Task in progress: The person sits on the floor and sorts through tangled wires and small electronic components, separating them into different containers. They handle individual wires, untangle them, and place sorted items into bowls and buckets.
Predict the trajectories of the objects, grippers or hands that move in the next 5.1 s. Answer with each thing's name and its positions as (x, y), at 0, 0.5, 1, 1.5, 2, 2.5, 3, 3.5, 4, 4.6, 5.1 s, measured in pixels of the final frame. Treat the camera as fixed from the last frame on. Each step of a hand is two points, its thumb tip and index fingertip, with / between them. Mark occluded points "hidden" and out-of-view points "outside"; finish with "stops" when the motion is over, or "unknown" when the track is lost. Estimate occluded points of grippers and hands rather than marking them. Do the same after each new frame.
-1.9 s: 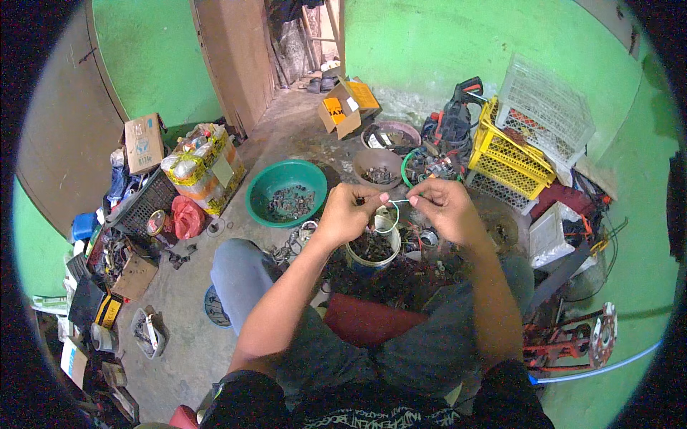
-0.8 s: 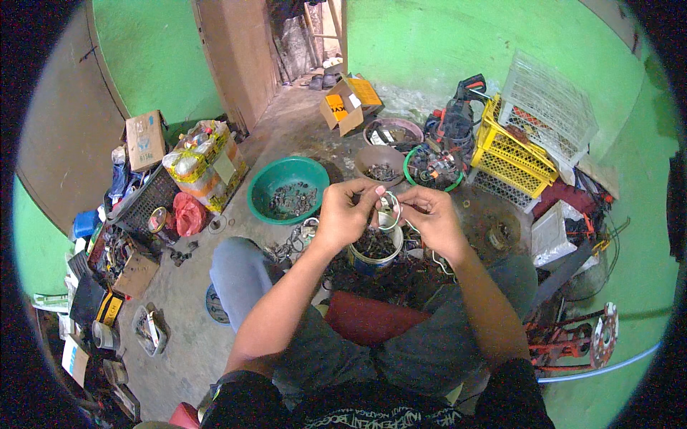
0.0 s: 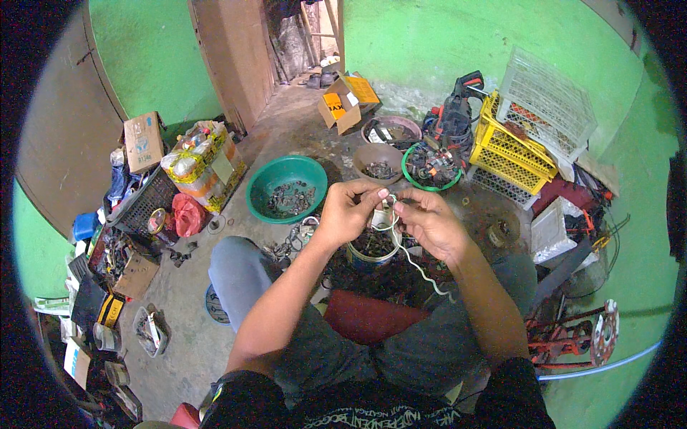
white and green wire: (391, 216) (396, 211) (387, 209) (388, 214) (384, 206) (394, 212) (390, 208) (381, 201) (385, 211) (382, 215) (387, 218)
right hand: (398, 205)/(390, 199) (412, 197)/(396, 187) (401, 204)/(387, 195) (399, 203)/(390, 191) (395, 204)/(397, 191) (405, 198)/(404, 193) (397, 194)/(395, 191) (407, 193)/(408, 192) (394, 205)/(394, 196) (392, 204)/(394, 197) (391, 205)/(388, 202)

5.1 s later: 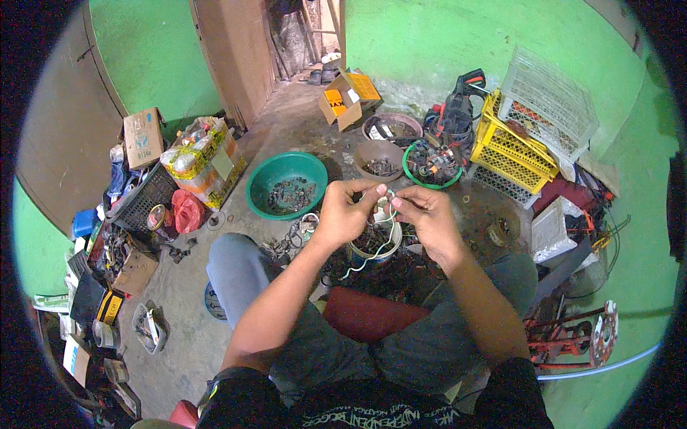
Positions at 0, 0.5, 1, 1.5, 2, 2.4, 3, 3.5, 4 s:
white and green wire: (389, 216) (389, 214) (391, 207) (384, 204) (388, 204) (378, 188) (316, 180) (305, 193) (326, 223)
left hand: (383, 188)/(383, 191) (383, 185)/(387, 192) (386, 182)/(389, 189) (381, 182)/(380, 188) (388, 186)/(387, 188) (368, 168)/(373, 176) (300, 164)/(309, 175) (291, 181)/(301, 187) (317, 204)/(325, 216)
right hand: (393, 202)/(390, 199) (403, 199)/(390, 196) (404, 196)/(394, 184) (396, 200)/(399, 188) (405, 187)/(412, 179) (394, 178)/(389, 177) (336, 153)/(334, 152) (319, 181)/(317, 177) (343, 214)/(340, 209)

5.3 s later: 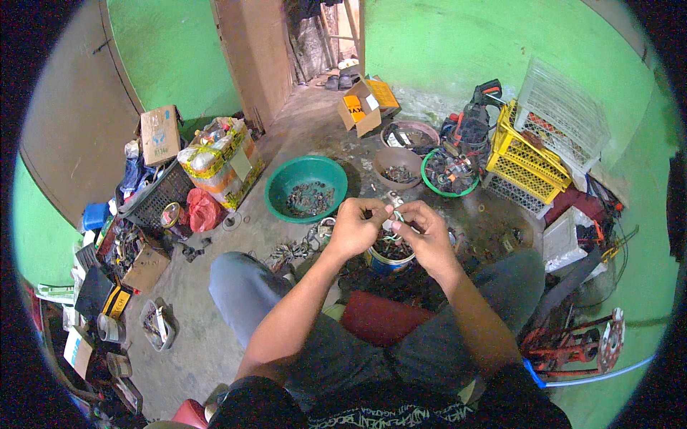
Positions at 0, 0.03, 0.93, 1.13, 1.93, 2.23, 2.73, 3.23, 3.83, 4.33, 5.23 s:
left hand: (388, 208)/(386, 219) (388, 208)/(386, 219) (388, 213)/(385, 219) (387, 205)/(387, 217) (388, 204)/(384, 208) (391, 208)/(389, 211) (392, 207)/(390, 207) (392, 207)/(392, 206) (390, 208)/(389, 205) (384, 203)/(382, 208) (391, 206)/(393, 213)
right hand: (395, 223)/(394, 211) (396, 222)/(395, 211) (413, 219)/(412, 216) (406, 219)/(406, 215) (403, 223)/(397, 220) (407, 221)/(398, 218) (414, 217)/(401, 215) (396, 229)/(392, 215) (404, 217)/(405, 213) (416, 224)/(409, 224) (408, 223)/(407, 220)

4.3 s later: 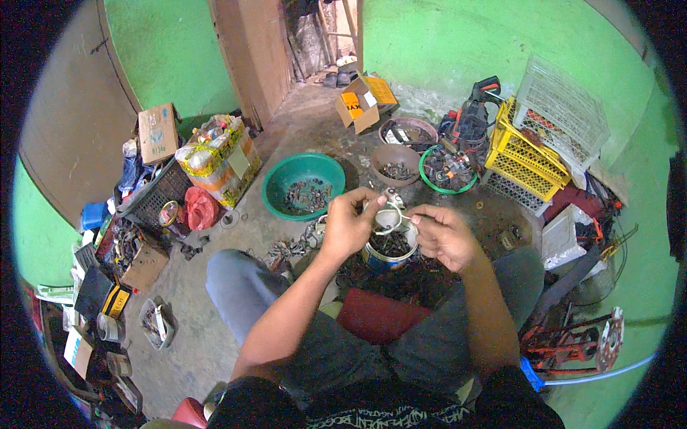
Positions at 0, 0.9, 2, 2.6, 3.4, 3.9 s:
left hand: (382, 199)/(380, 204) (389, 203)/(391, 210) stops
right hand: (414, 221)/(407, 221) (406, 220)/(405, 216) (404, 223)/(398, 215) (402, 224)/(394, 215) (393, 232)/(393, 211) (398, 228)/(407, 222)

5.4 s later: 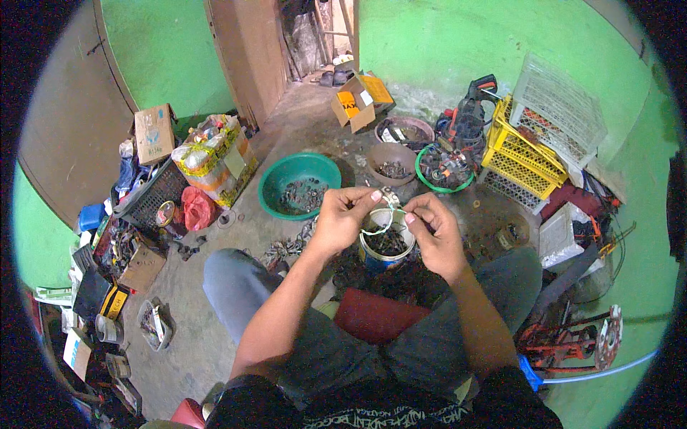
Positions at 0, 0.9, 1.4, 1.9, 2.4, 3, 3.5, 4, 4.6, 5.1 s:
white and green wire: (383, 217) (388, 219) (395, 216) (394, 217) (402, 214) (394, 226) (410, 240) (408, 240) (400, 234) (403, 231)
left hand: (380, 195)/(382, 204) (382, 201)/(379, 198) (384, 204)/(385, 197) (382, 207)/(382, 198) (389, 200)/(388, 201) (401, 210)/(399, 212) (412, 236)/(410, 229) (409, 233)/(404, 240) (397, 213)/(397, 230) (399, 210)/(400, 227)
right hand: (407, 216)/(407, 210) (398, 220)/(389, 217) (414, 214)/(404, 206) (410, 214)/(400, 211) (405, 214)/(406, 205) (405, 222)/(412, 223) (429, 241)/(430, 238) (434, 235)/(437, 229) (411, 230)/(409, 229) (413, 231)/(405, 227)

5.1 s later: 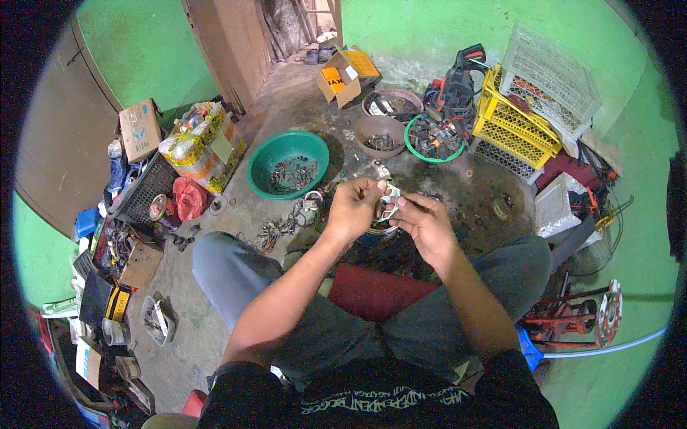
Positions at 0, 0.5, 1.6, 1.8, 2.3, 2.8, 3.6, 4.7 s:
white and green wire: (390, 203) (391, 203) (386, 197) (383, 199) (392, 194) (390, 197) (378, 188) (393, 191)
left hand: (384, 181)/(386, 198) (391, 184)/(390, 193) (379, 179)/(384, 188) (376, 181)/(381, 191) (388, 180)/(388, 185) (392, 184)/(387, 184) (363, 166)/(363, 175) (383, 179)/(385, 183)
right hand: (400, 201)/(392, 198) (395, 205)/(398, 193) (398, 200)/(399, 195) (392, 199)/(389, 198) (390, 210)/(386, 199) (399, 205)/(399, 194) (402, 196)/(403, 188) (414, 189)/(398, 192)

